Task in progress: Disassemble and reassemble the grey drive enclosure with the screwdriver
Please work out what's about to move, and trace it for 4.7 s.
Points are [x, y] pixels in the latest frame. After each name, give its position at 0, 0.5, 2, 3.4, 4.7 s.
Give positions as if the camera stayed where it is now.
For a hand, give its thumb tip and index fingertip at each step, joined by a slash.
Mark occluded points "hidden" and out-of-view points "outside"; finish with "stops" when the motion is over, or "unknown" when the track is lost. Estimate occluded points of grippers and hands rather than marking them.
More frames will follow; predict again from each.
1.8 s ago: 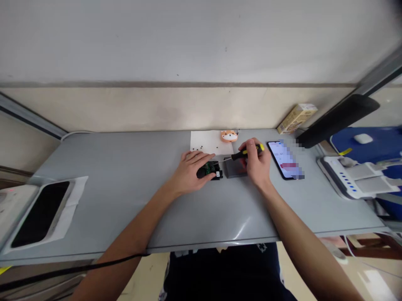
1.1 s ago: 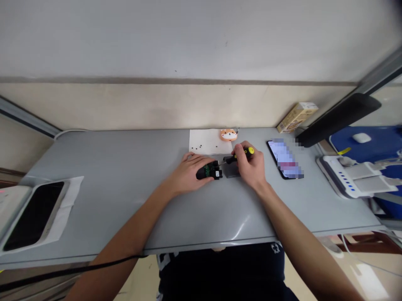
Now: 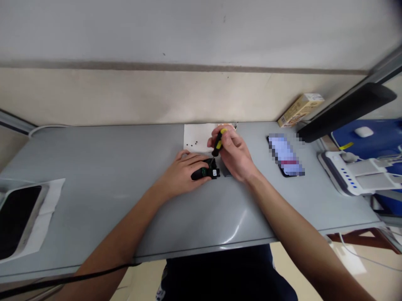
black and yellow screwdriver: [218, 147] [224, 149] [227, 147] [233, 144] [243, 137]
right hand: [229, 128]/[219, 133] [235, 124]/[230, 136] [235, 130]/[234, 137] [247, 122]/[233, 129] [250, 120]/[243, 135]

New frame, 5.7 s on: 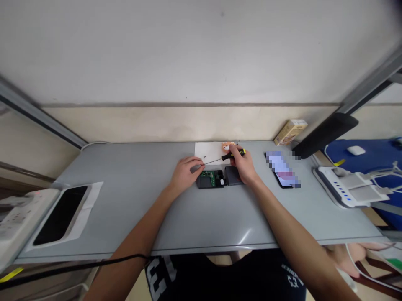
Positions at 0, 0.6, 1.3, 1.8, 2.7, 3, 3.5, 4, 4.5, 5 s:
black and yellow screwdriver: [227, 156] [227, 158] [225, 159] [223, 160] [221, 162] [221, 163] [221, 163] [220, 164] [220, 165] [219, 162]
left hand: [204, 166]/[205, 166] [204, 168]/[205, 168] [201, 169]/[205, 164] [200, 170]/[204, 173] stops
right hand: [231, 144]/[229, 154] [230, 145]/[228, 155] [225, 149]/[228, 155] [221, 152]/[225, 157] [219, 156]/[223, 159] [218, 156]/[223, 160] [218, 158]/[222, 161] [218, 159]/[222, 162] [217, 161]/[221, 163] [215, 154]/[220, 158]

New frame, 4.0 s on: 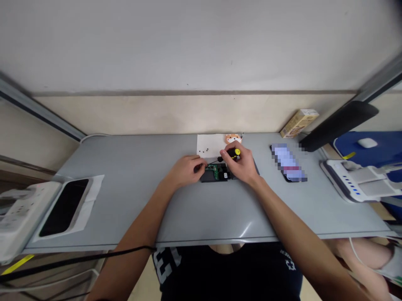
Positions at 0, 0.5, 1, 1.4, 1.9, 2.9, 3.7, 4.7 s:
black and yellow screwdriver: [224, 157] [224, 158] [222, 154] [215, 149] [220, 148] [219, 149] [220, 149] [230, 147]
right hand: [221, 152]/[225, 155] [221, 154]/[225, 156] [218, 146]/[224, 151] [209, 141]/[216, 146] [216, 134]/[219, 141] [217, 133]/[221, 142] [218, 134]/[223, 144] [236, 126]/[238, 140]

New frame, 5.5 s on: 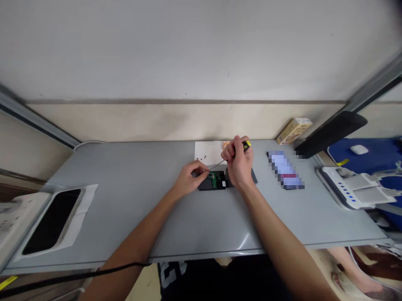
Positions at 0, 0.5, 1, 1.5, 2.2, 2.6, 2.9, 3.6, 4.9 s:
black and yellow screwdriver: [231, 156] [229, 157] [226, 159] [222, 160] [213, 159] [216, 156] [214, 156] [215, 157] [221, 159]
left hand: [208, 172]/[208, 174] [207, 173]/[207, 174] [198, 175]/[208, 167] [198, 173]/[206, 174] [202, 174]/[206, 175] stops
right hand: [238, 135]/[240, 149] [238, 136]/[238, 150] [230, 141]/[232, 152] [223, 144]/[227, 154] [226, 140]/[212, 145] [226, 138]/[221, 146] [219, 143]/[215, 152] [223, 141]/[217, 145] [226, 140]/[225, 147]

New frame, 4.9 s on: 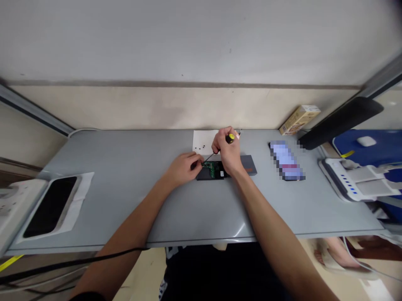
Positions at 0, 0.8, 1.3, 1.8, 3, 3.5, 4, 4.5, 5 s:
black and yellow screwdriver: [219, 148] [212, 145] [215, 146] [218, 147] [219, 148] [218, 148] [221, 149] [219, 147] [247, 152]
left hand: [200, 163]/[204, 165] [199, 163]/[203, 165] [199, 163]/[203, 165] [199, 163]/[203, 165] [198, 163]/[202, 165] [198, 163]/[202, 165] [198, 163]/[203, 165] [199, 163]/[204, 165] [203, 180]/[206, 161]
right hand: [224, 128]/[223, 136] [224, 127]/[214, 131] [230, 124]/[213, 128] [227, 128]/[222, 134] [224, 129]/[220, 137] [216, 132]/[217, 138] [221, 130]/[226, 139] [225, 128]/[223, 135] [236, 159]/[230, 147]

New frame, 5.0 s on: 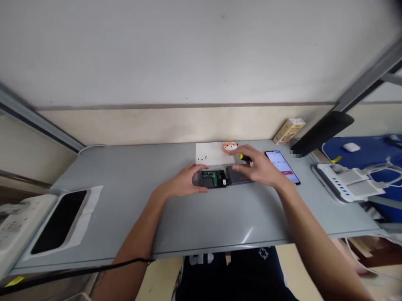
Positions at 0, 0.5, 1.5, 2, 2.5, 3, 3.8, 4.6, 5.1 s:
black and yellow screwdriver: [246, 159] [248, 169] [242, 155] [226, 155] [232, 153] [231, 161] [229, 154] [240, 156] [243, 158]
grey enclosure cover: [239, 174] [240, 173] [223, 176] [217, 171] [218, 168] [218, 168] [217, 168] stops
left hand: [207, 188]/[209, 170] [207, 185]/[212, 169] [215, 188]/[216, 170] [208, 173]/[210, 169] [206, 166]/[206, 174] [206, 174]/[208, 166] [205, 173]/[207, 175] [210, 174]/[216, 171] [212, 173]/[217, 172]
right hand: [236, 166]/[231, 155] [244, 182]/[236, 170] [252, 140]/[243, 151] [232, 151]/[229, 154] [245, 146]/[237, 152] [241, 148]/[235, 156] [239, 148]/[233, 154] [253, 147]/[249, 152] [253, 149]/[250, 154]

